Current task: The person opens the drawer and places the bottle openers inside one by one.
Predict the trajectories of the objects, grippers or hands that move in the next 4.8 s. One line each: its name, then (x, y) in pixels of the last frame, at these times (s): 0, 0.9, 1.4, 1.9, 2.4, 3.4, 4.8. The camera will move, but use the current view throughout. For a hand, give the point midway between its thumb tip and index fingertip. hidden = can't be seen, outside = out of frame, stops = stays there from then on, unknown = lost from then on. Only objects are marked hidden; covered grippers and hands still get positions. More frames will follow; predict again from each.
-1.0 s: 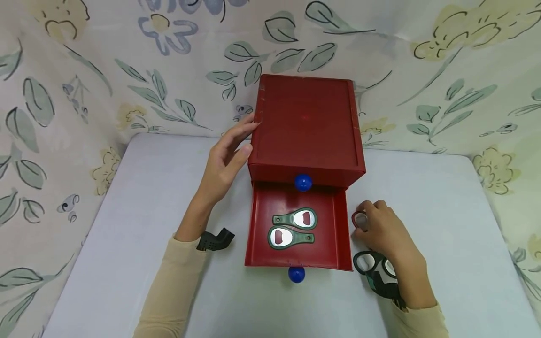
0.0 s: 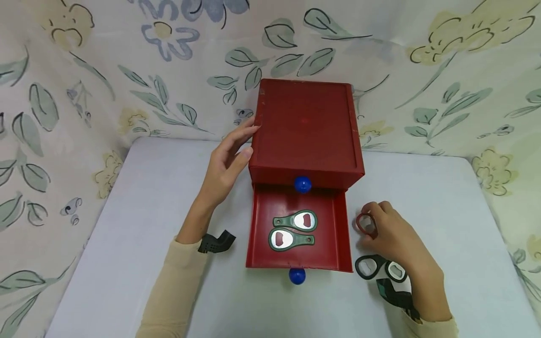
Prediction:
red bottle opener: (369, 227) (380, 230) (359, 233) (331, 228) (316, 227) (297, 240) (299, 240)
right hand: (364, 230) (373, 231) (350, 235) (328, 229) (312, 233) (304, 242) (307, 312)

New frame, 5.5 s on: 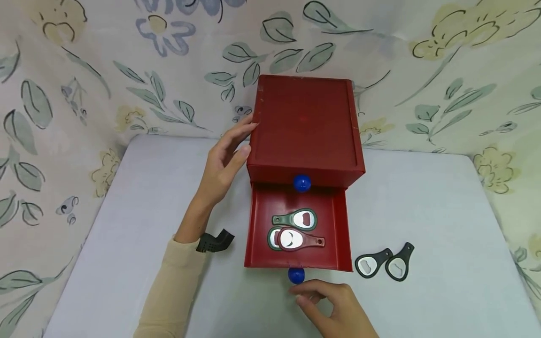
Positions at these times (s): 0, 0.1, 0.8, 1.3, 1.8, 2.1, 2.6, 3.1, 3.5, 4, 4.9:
red bottle opener: (298, 239) (298, 239) (298, 239) (298, 239) (296, 235) (297, 230) (296, 222) (300, 212) (299, 202) (294, 193) hidden
red drawer with blue knob: (298, 230) (298, 230) (299, 229) (298, 228) (296, 224) (297, 221) (296, 216) (301, 208) (299, 203) (299, 197) (300, 190)
right hand: (291, 297) (292, 295) (291, 281) (290, 277) (287, 272) (287, 267) (286, 258) (291, 245) (291, 234) (290, 221) (291, 202)

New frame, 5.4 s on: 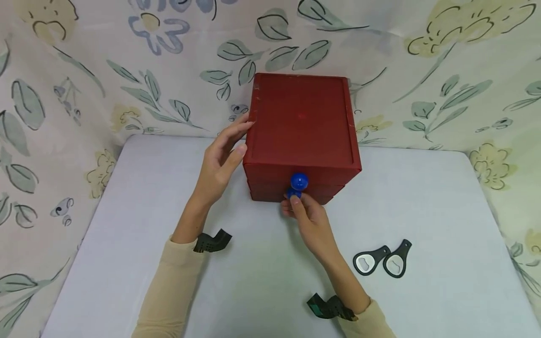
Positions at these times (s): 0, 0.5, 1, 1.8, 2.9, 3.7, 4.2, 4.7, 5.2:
red drawer with blue knob: (290, 198) (290, 198) (290, 199) (290, 198) (291, 209) (291, 222) (292, 224) stops
right hand: (288, 199) (292, 209) (290, 212) (284, 210) (286, 236) (284, 258) (287, 263) (285, 266) (295, 274)

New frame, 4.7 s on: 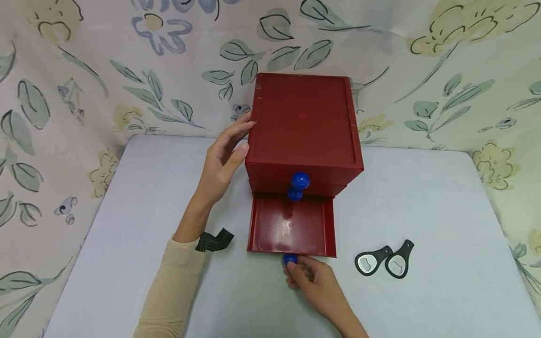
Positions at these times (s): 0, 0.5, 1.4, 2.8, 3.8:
right hand: (287, 265) (296, 274) (349, 276) (361, 265) (365, 264)

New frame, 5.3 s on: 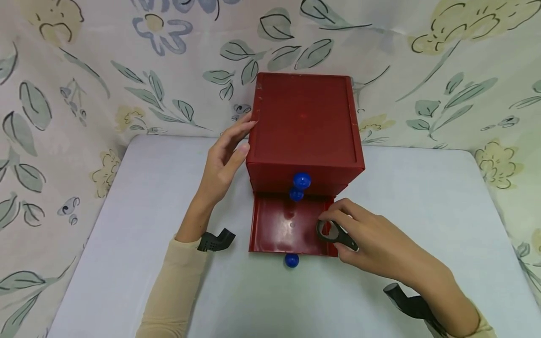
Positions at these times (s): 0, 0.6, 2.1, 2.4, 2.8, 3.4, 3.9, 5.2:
black bottle opener: (335, 234) (303, 228) (291, 227) stops
black bottle opener: (410, 257) (410, 257) (410, 257) (410, 257) (410, 257) (410, 257) (410, 257) (412, 272)
right hand: (330, 235) (299, 230) (315, 242) (330, 244) (346, 245) (375, 251) (397, 263) (420, 281)

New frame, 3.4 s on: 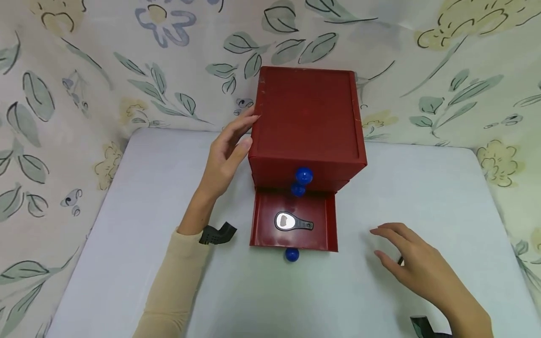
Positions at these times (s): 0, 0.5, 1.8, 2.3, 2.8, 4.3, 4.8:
black bottle opener: (402, 261) (402, 261) (414, 268) (406, 267) (393, 264) (343, 224) (326, 221)
right hand: (375, 247) (396, 259) (419, 277) (403, 272) (394, 266) (346, 231) (327, 229)

